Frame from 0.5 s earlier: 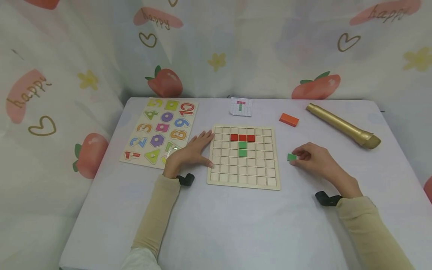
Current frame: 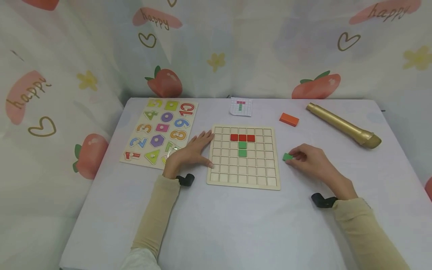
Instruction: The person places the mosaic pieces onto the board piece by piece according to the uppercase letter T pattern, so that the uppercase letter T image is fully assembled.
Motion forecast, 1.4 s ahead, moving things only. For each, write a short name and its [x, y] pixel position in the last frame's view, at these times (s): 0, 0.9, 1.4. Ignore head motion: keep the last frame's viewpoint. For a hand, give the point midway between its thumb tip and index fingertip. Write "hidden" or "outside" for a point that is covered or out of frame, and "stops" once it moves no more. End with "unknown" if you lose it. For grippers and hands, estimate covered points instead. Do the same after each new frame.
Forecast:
small green square mosaic tile: [288, 157] [262, 158] [248, 160]
right hand: [296, 158] [270, 160] [257, 162]

